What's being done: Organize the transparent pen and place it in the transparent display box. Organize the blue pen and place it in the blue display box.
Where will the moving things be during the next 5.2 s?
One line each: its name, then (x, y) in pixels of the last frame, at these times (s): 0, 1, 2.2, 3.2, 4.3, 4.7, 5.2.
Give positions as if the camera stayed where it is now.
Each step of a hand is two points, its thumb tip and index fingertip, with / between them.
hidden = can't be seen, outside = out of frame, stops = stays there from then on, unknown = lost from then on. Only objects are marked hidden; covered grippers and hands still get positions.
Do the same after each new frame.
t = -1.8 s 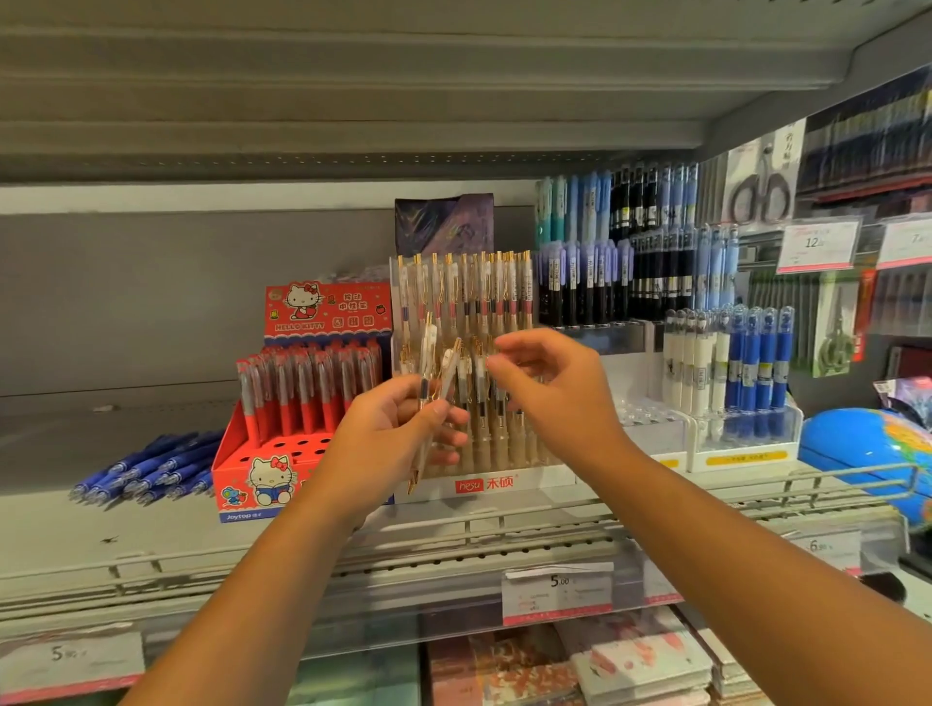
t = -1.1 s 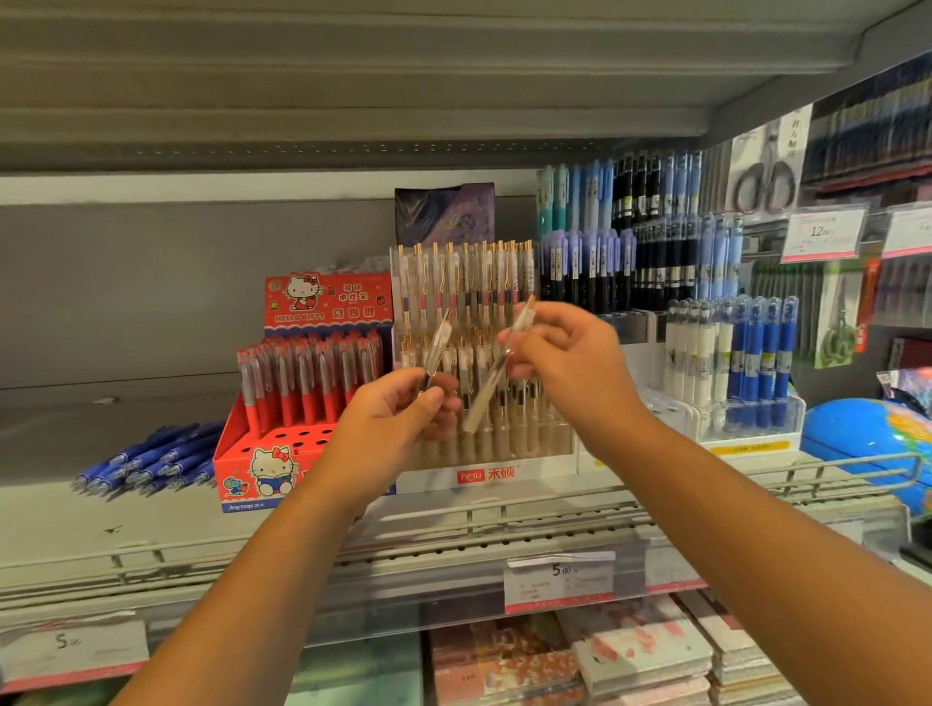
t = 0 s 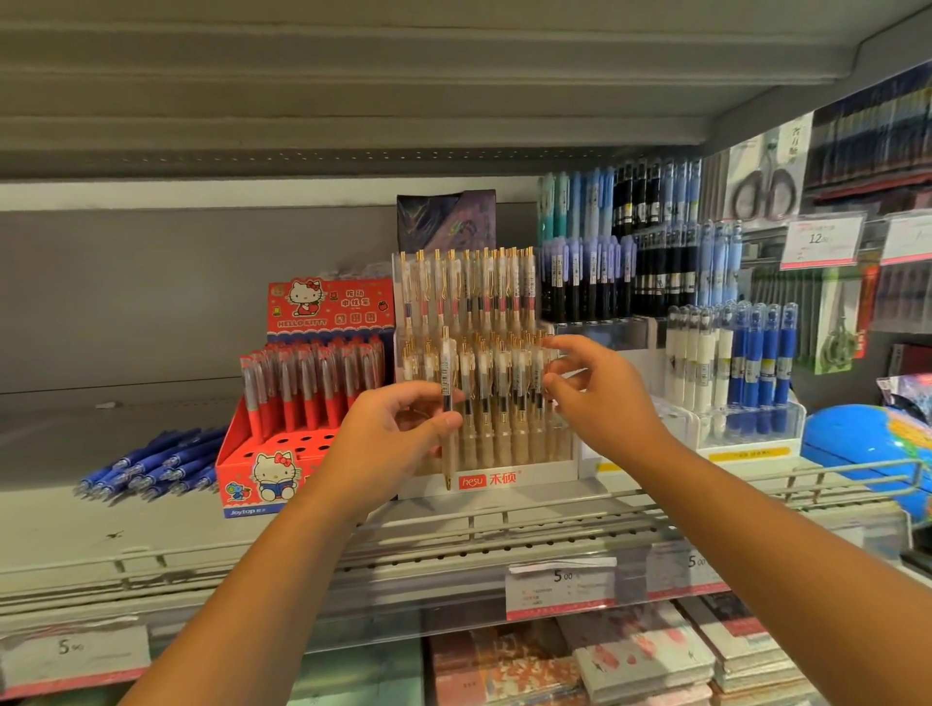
transparent pen with gold trim: (447, 400) (576, 359) hidden hidden hidden hidden hidden
bunch of blue pens: (149, 459) (149, 459) (149, 459) (149, 459) (115, 469) (131, 472) (116, 462)
left hand: (454, 413)/(466, 391) (532, 408)/(518, 311) (449, 422)/(447, 371) (35, 458)/(52, 440) (168, 463)/(112, 476) (154, 477)/(132, 477) (123, 475)/(118, 491)
right hand: (547, 371)/(543, 336) (586, 320)/(595, 298) (516, 403)/(506, 369) (122, 443)/(155, 447) (204, 447)/(209, 445) (211, 434)/(211, 445) (202, 433)/(199, 437)

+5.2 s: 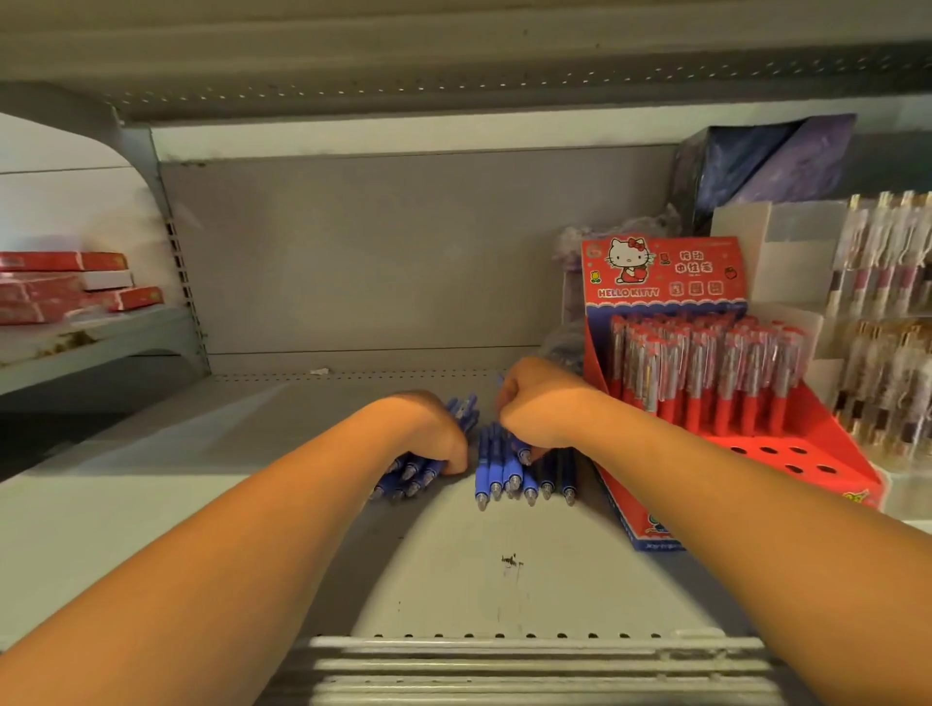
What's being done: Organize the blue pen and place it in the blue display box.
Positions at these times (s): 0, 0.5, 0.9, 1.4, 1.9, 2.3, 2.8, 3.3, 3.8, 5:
bunch of blue pens: (427, 451) (421, 424) (493, 311) outside outside outside outside outside outside outside
blue pen: (517, 441) (487, 382) (558, 318) outside hidden outside outside outside outside outside
left hand: (441, 469)/(429, 485) (440, 442)/(428, 428) (528, 333)/(520, 287) outside outside outside outside outside outside outside
right hand: (518, 423)/(506, 427) (496, 377)/(489, 365) (580, 322)/(565, 300) outside unknown

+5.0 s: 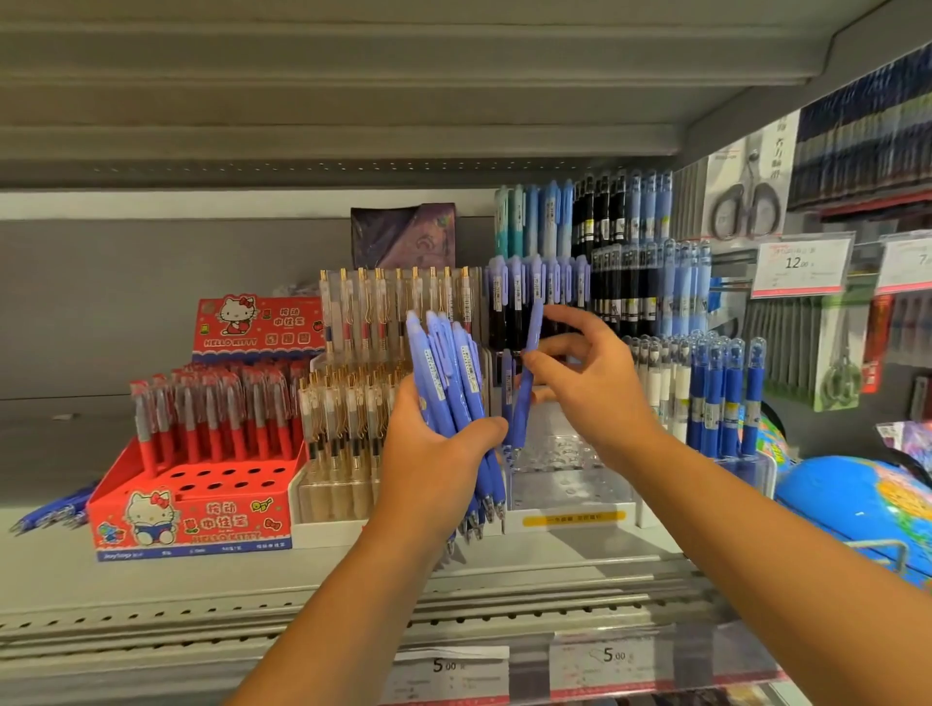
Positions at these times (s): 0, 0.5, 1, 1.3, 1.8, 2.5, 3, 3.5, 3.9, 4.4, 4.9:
bunch of blue pens: (457, 415) (461, 416) (463, 418) (471, 418) (479, 426) (450, 421) (454, 417) (463, 417) (473, 417) (477, 422) (479, 427)
blue pen: (527, 374) (533, 379) (524, 398) stops
blue pen: hidden hidden hidden hidden (518, 414) (517, 403) (558, 372) (545, 395) (546, 397) stops
left hand: (499, 415)/(460, 363) (501, 415)/(464, 364) (504, 418)/(465, 363) (510, 429)/(479, 374) (530, 434)/(491, 369) (485, 422)/(457, 391) (489, 420)/(464, 377) (498, 425)/(476, 378) (511, 423)/(492, 387) (515, 424)/(491, 379) (533, 427)/(496, 368)
right hand: (527, 353)/(539, 312) (529, 364)/(545, 314) (527, 405)/(525, 359) (519, 373)/(534, 336) (507, 388)/(496, 383) (527, 372)/(521, 367) (575, 337)/(577, 302) (558, 368)/(556, 348) (576, 384)/(557, 357) (558, 375)/(549, 345) (500, 398)/(493, 380)

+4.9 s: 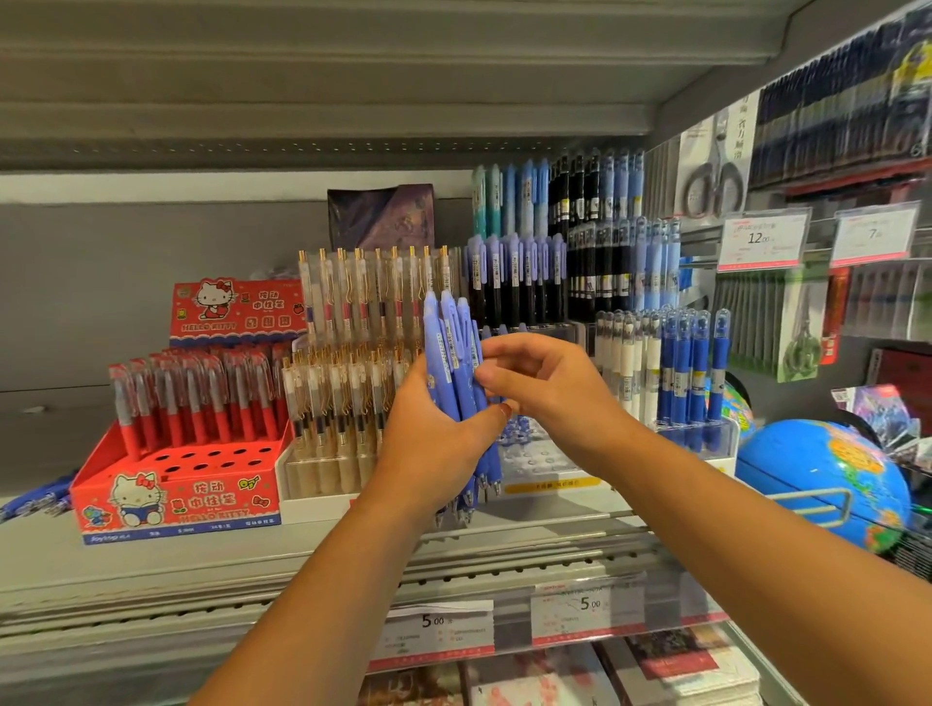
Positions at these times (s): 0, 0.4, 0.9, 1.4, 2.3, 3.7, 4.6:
blue pen: (481, 393) (483, 399) (523, 362) (543, 351) (539, 371) stops
left hand: (512, 397)/(475, 342) (512, 402)/(479, 353) (501, 396)/(463, 354) (479, 396)/(466, 369) (489, 396)/(471, 357) (488, 392)/(469, 356) (495, 394)/(477, 365)
right hand: (480, 371)/(473, 353) (479, 378)/(478, 344) (528, 341)/(540, 294) (542, 334)/(550, 290) (533, 368)/(543, 329) (556, 318)/(569, 296) (564, 353)/(557, 329)

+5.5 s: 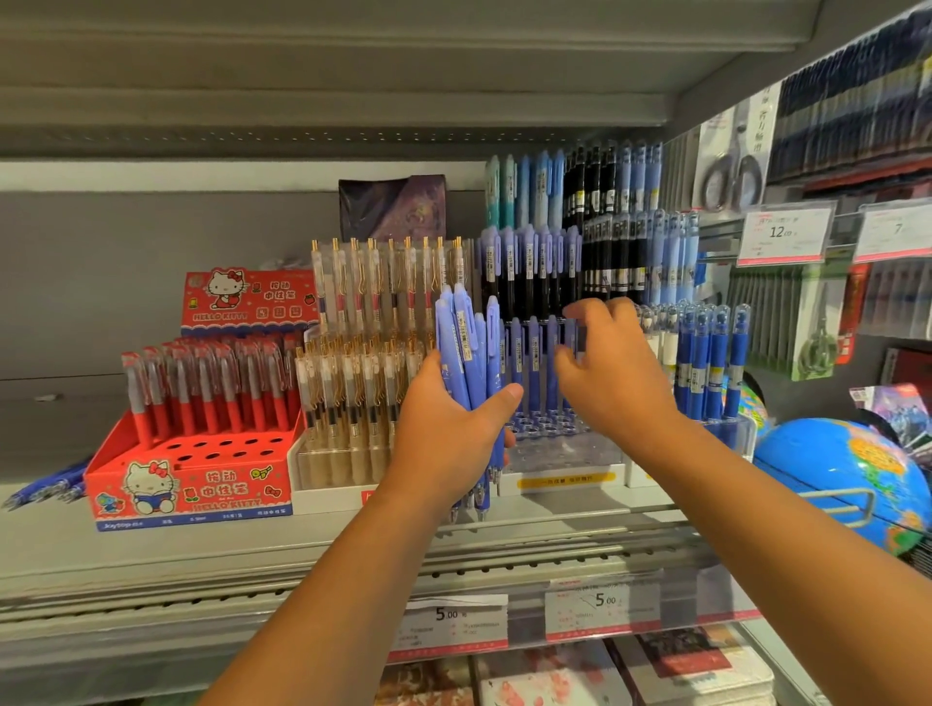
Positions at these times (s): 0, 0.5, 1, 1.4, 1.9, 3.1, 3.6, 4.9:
bunch of blue pens: (472, 393) (479, 397) (463, 396) (467, 395) (466, 395) (465, 394) (462, 391) (453, 388)
blue pen: hidden (509, 379) (572, 332) (591, 338) (587, 362) hidden hidden hidden
blue pen: hidden hidden hidden hidden hidden hidden (493, 388) (504, 372)
left hand: (515, 384)/(489, 350) (527, 387)/(504, 353) (495, 381)/(478, 354) (496, 381)/(482, 358) (499, 381)/(490, 365) (500, 378)/(489, 349) (506, 366)/(495, 341) (483, 365)/(476, 376)
right hand: (560, 345)/(565, 309) (508, 351)/(511, 335) (588, 299)/(591, 255) (608, 322)/(586, 271) (622, 332)/(588, 263) (523, 337)/(514, 330) (499, 346)/(484, 351) (506, 315)/(524, 318)

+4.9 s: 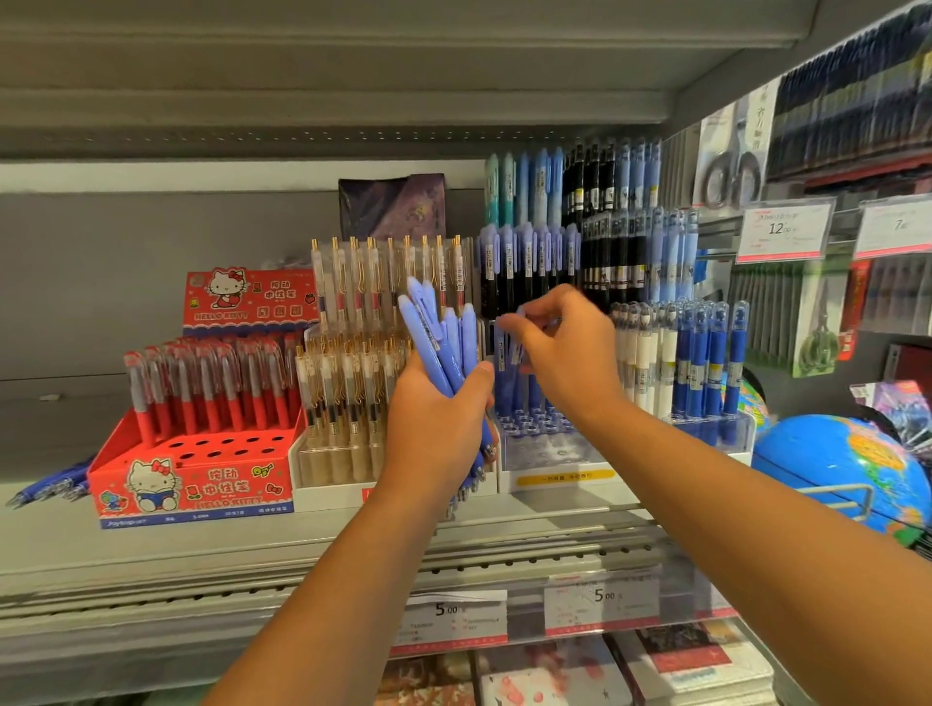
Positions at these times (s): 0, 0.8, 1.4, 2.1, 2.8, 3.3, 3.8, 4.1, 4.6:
bunch of blue pens: (451, 386) (457, 389) (455, 392) (450, 396) (463, 396) (468, 395) (461, 392) stops
blue pen: hidden hidden (495, 372) (543, 332) (519, 367) (518, 367) (518, 369) hidden hidden
blue pen: hidden hidden hidden hidden hidden hidden hidden (495, 388) (506, 372)
left hand: (482, 362)/(475, 374) (491, 367)/(480, 372) (495, 369)/(497, 361) (476, 386)/(481, 362) (484, 396)/(486, 376) (498, 390)/(505, 374) (492, 376)/(487, 406) (496, 375)/(497, 399) (490, 363)/(496, 378)
right hand: (505, 313)/(523, 316) (515, 337)/(516, 315) (500, 339)/(490, 347) (549, 297)/(565, 263) (514, 342)/(542, 327) (512, 360)/(526, 326) (524, 328)/(520, 325) (500, 349)/(488, 342) (527, 319)/(517, 317)

